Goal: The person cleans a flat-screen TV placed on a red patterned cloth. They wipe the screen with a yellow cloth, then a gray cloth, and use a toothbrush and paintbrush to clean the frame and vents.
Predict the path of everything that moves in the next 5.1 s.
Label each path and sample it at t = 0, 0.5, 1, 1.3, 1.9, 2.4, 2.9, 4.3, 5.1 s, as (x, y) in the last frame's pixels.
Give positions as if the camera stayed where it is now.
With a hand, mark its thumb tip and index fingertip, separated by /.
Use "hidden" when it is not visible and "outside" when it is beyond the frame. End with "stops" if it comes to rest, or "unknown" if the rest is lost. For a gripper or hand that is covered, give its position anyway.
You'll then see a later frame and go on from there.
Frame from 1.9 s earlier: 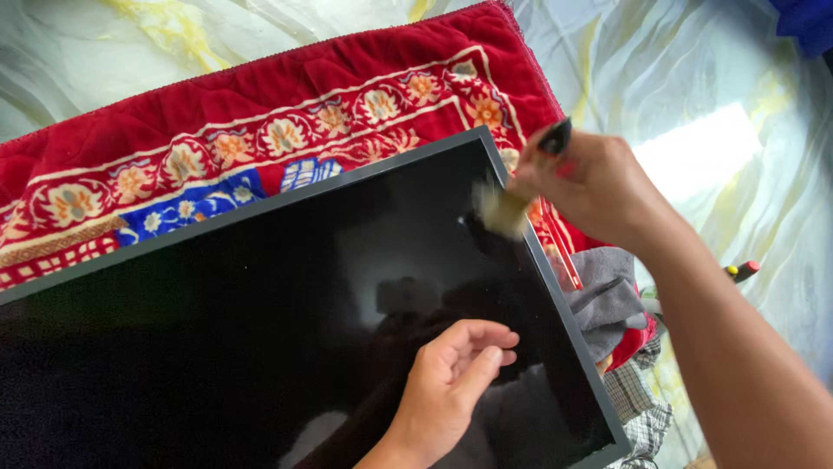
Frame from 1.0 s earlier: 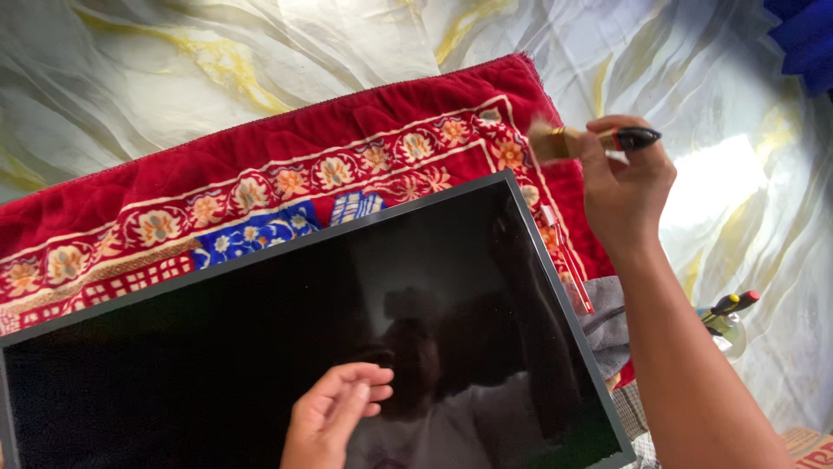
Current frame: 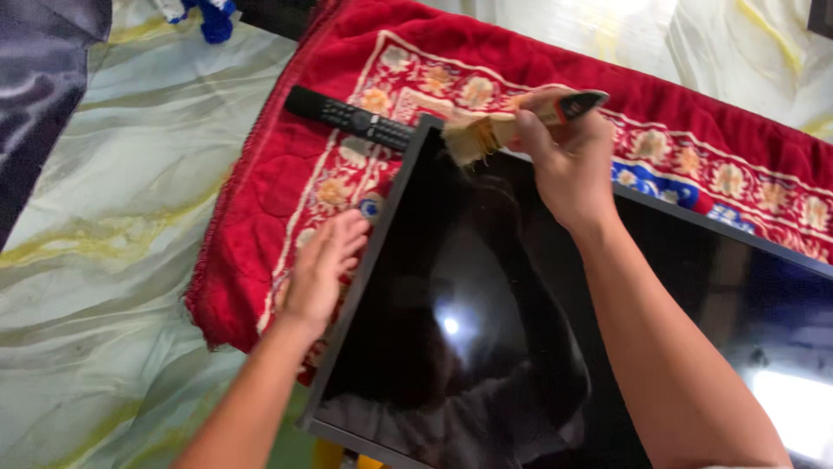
wooden paintbrush with black-tipped handle: (518, 125) (449, 94) (441, 122) (421, 176) (348, 374) (371, 362) (356, 384) (455, 365) (396, 297)
left hand: (334, 225)/(355, 214) (311, 226)/(354, 223) (296, 244)/(344, 239) (284, 275)/(331, 265) (304, 324)/(317, 311) (316, 341)/(311, 320) (323, 339)/(326, 324) (354, 323)/(340, 311) (333, 223)/(363, 233)
right hand: (519, 121)/(521, 109) (454, 79)/(457, 70) (446, 103)/(448, 100) (416, 158)/(422, 161) (340, 371)/(339, 366) (368, 354)/(371, 353) (350, 381)/(352, 374) (449, 350)/(456, 350) (395, 279)/(396, 285)

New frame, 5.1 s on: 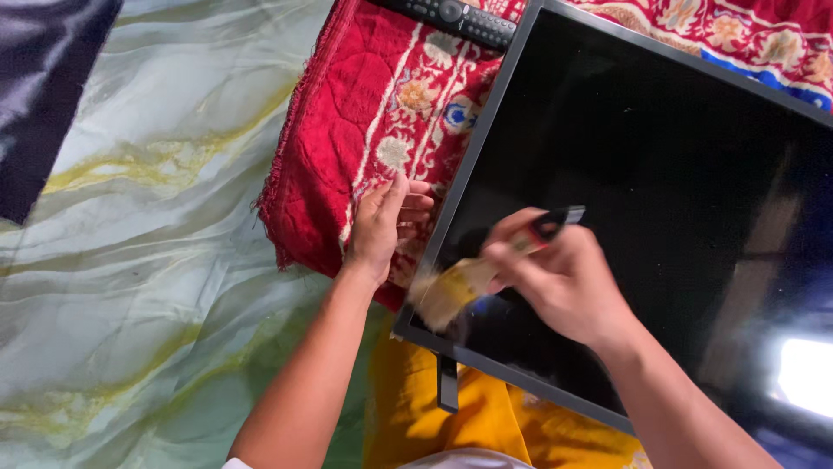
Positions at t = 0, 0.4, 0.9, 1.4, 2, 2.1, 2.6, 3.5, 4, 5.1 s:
wooden paintbrush with black-tipped handle: (492, 264) (525, 202) (624, 76) (636, 109) (639, 89) (657, 74) (611, 60) (687, 2) (733, 7) (751, 140)
left hand: (398, 178)/(424, 190) (408, 166)/(440, 178) (484, 189)/(482, 166) (477, 126)/(493, 122) (502, 102)/(512, 96) (519, 77)/(524, 77) (497, 39)/(540, 66) (527, 21)/(532, 25) (554, 53)/(553, 44) (711, 26)/(647, 81)
right hand: (493, 245)/(490, 251) (529, 193)/(524, 193) (636, 57)/(625, 58) (554, 169)/(525, 138) (556, 139)/(520, 110) (577, 116)/(546, 83) (634, 28)/(625, 31) outside outside (738, 141)/(749, 127)

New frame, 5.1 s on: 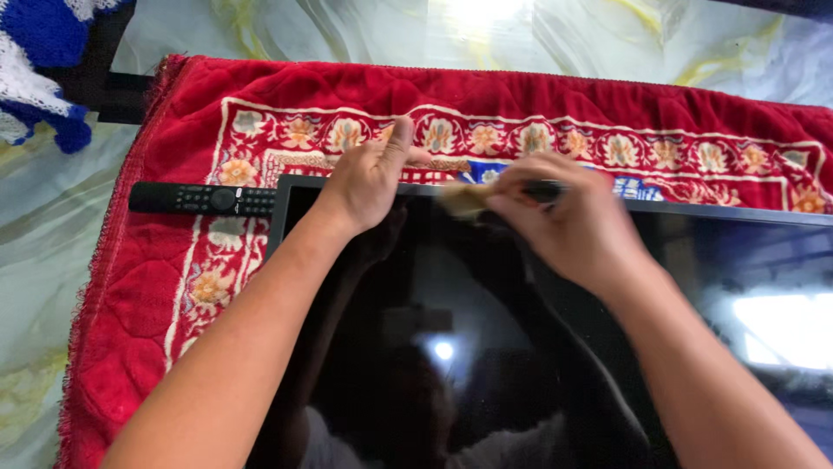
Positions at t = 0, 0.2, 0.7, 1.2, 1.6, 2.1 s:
wooden paintbrush with black-tipped handle: (504, 197) (566, 184) (629, 195) (670, 212) (831, 216) outside
left hand: (403, 123)/(424, 158) (436, 119)/(460, 154) (526, 119)/(528, 148) (608, 124)/(588, 156) (708, 136)/(669, 161) (770, 149)/(713, 170)
right hand: (493, 202)/(494, 186) (556, 194)/(557, 176) (623, 209)/(627, 191) (675, 234)/(684, 214) (829, 221)/outside outside

